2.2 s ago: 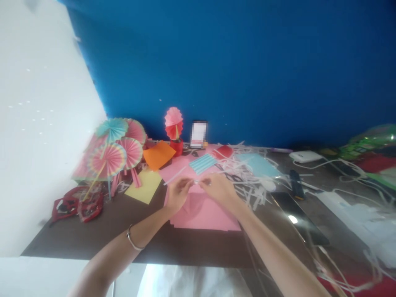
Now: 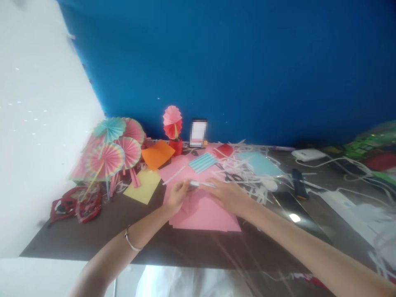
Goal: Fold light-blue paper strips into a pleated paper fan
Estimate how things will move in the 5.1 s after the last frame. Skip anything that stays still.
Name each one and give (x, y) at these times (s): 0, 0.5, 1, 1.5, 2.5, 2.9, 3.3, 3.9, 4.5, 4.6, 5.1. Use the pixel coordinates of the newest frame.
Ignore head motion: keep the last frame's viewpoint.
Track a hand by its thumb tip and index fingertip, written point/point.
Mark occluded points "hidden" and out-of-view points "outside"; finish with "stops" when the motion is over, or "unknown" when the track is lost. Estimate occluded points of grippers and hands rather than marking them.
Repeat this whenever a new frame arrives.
light-blue pleated paper strip: (198, 184) (197, 184) (197, 184) (197, 183) (191, 181) (192, 181) (192, 181) (191, 178) (189, 175) (190, 176) (191, 172)
left hand: (190, 179)/(196, 182) (190, 179)/(196, 182) (188, 178)/(195, 180) (192, 181)/(192, 177) (187, 178)/(191, 179) (186, 178)/(190, 178) (186, 178)/(191, 178) (188, 177)/(190, 176) (195, 186)/(181, 169) (195, 186)/(181, 170) (196, 187)/(194, 188)
right hand: (214, 192)/(198, 185) (215, 191)/(198, 183) (215, 193)/(199, 184) (209, 192)/(195, 182) (208, 190)/(200, 187) (214, 191)/(202, 187) (217, 192)/(203, 187) (215, 193)/(201, 186) (205, 191)/(196, 188) stops

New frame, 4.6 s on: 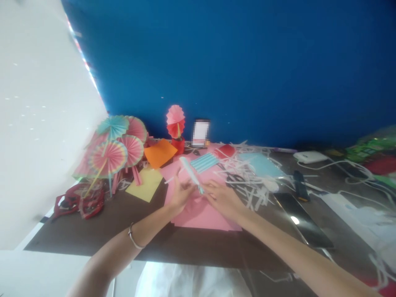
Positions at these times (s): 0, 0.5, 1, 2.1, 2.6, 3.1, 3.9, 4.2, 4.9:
light-blue pleated paper strip: (192, 175) (193, 172) (197, 171) (197, 172) (200, 173) (199, 174) (194, 176) stops
thin roll of tape: hidden (211, 199) (214, 199) (214, 199) (217, 185) (219, 200) hidden hidden hidden
left hand: (198, 185)/(184, 169) (198, 186)/(196, 187) (200, 190)/(199, 187) (204, 193)/(202, 181) (204, 194)/(204, 188) (203, 195)/(201, 185) (202, 194)/(198, 174) (202, 192)/(195, 172) (205, 197)/(200, 173)
right hand: (207, 192)/(196, 186) (207, 189)/(197, 186) (212, 186)/(203, 184) (209, 188)/(206, 195) (214, 178)/(211, 186) (212, 185)/(208, 190) (209, 200)/(200, 200) (201, 199)/(199, 202) (200, 198)/(199, 199)

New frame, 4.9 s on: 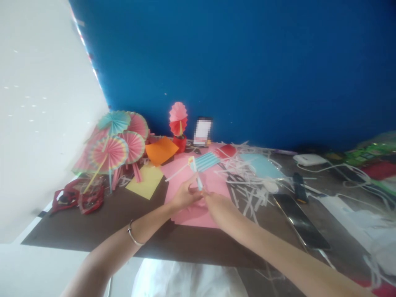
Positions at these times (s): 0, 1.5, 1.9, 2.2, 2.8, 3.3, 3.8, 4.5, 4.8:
light-blue pleated paper strip: (197, 174) (188, 170) (188, 171) (188, 171) (190, 172) (189, 173) (180, 169) (176, 168) (176, 169)
thin roll of tape: hidden hidden hidden hidden hidden (224, 200) (222, 195) (218, 188) (216, 184)
right hand: (200, 196)/(199, 197) (208, 185)/(203, 183) (204, 194)/(197, 185) (203, 195)/(198, 188) (205, 197)/(200, 191) (208, 200)/(199, 192) (204, 187)/(200, 186) (201, 186)/(196, 186) (201, 190)/(198, 186)

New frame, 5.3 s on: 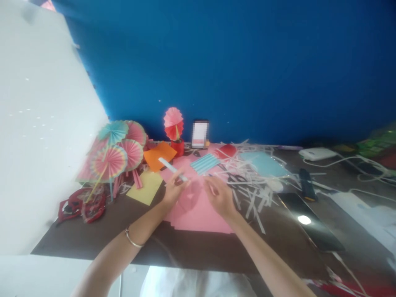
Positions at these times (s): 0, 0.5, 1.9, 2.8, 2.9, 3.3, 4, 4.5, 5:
light-blue pleated paper strip: (173, 169) (183, 172) (209, 180) (189, 156) (190, 156) (192, 160) (190, 158) (209, 171) (208, 173)
light-blue pleated paper sheet: (205, 163) (205, 163) (205, 163) (200, 165) (199, 165) (201, 188) (201, 177) (207, 195) (207, 195)
thin roll of tape: (213, 183) (217, 181) (235, 175) hidden hidden hidden hidden (234, 176) (234, 176)
left hand: (189, 181)/(183, 167) (196, 186)/(182, 166) (196, 185)/(195, 185) (178, 169)/(177, 166) (177, 169)/(177, 166) (180, 171)/(181, 169) (176, 170)/(176, 166) (195, 181)/(196, 179) (197, 184)/(197, 183)
right hand: (205, 184)/(200, 180) (222, 175)/(213, 183) (225, 175)/(228, 179) (207, 166)/(194, 160) (206, 163)/(196, 160) (209, 187)/(205, 190) (207, 180)/(200, 166) (206, 174)/(210, 172) (207, 175)/(211, 176)

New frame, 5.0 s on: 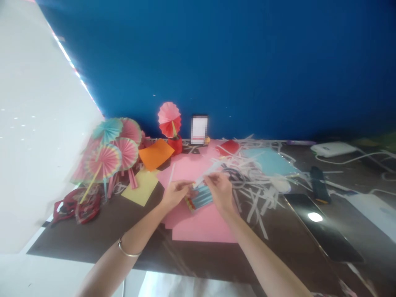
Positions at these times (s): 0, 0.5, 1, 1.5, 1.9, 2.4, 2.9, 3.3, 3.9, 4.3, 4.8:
light-blue pleated paper strip: (206, 173) (193, 161) (188, 159) (190, 160) (192, 159) (203, 167) (193, 160) (195, 161) (201, 167) (205, 169) (206, 170)
left hand: (194, 184)/(194, 183) (191, 184)/(192, 182) (195, 187)/(193, 186) (194, 188)/(193, 186) (193, 188)/(193, 187) (186, 187)/(187, 185) (180, 180)/(181, 178) (179, 177)/(182, 177) (184, 179)/(185, 179) (187, 181)/(189, 181) (189, 182)/(190, 182)
right hand: (204, 175)/(209, 176) (197, 186)/(191, 183) (196, 187)/(190, 183) (198, 186)/(191, 184) (197, 187)/(192, 187) (247, 169)/(243, 167) (262, 175)/(261, 168) (199, 211)/(193, 185) (201, 190)/(195, 189) (200, 192)/(193, 188) (194, 196)/(195, 193)

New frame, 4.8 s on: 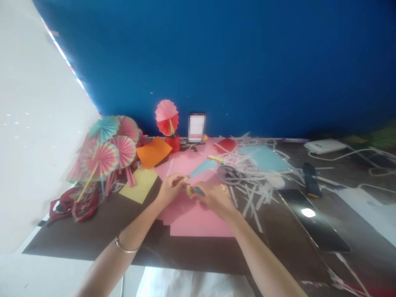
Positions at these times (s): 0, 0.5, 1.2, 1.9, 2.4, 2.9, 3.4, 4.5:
light-blue pleated paper strip: (204, 167) (204, 163) (209, 167) (203, 166) (190, 179) (184, 178) (187, 185) (181, 192)
light-blue pleated paper sheet: (199, 191) (198, 187) (218, 199) (217, 206) (216, 211) (217, 205) (215, 204) (192, 168)
left hand: (187, 179)/(188, 179) (188, 178)/(188, 177) (194, 185)/(192, 184) (196, 188)/(192, 188) (189, 177)/(192, 177) (184, 173)/(187, 174) (188, 178)/(191, 177) (184, 179)/(189, 179)
right hand: (192, 193)/(192, 190) (195, 187)/(192, 185) (216, 169)/(214, 170) (205, 175)/(202, 180) (196, 184)/(196, 189) (213, 173)/(206, 176) (215, 170)/(214, 174) (203, 184)/(199, 181)

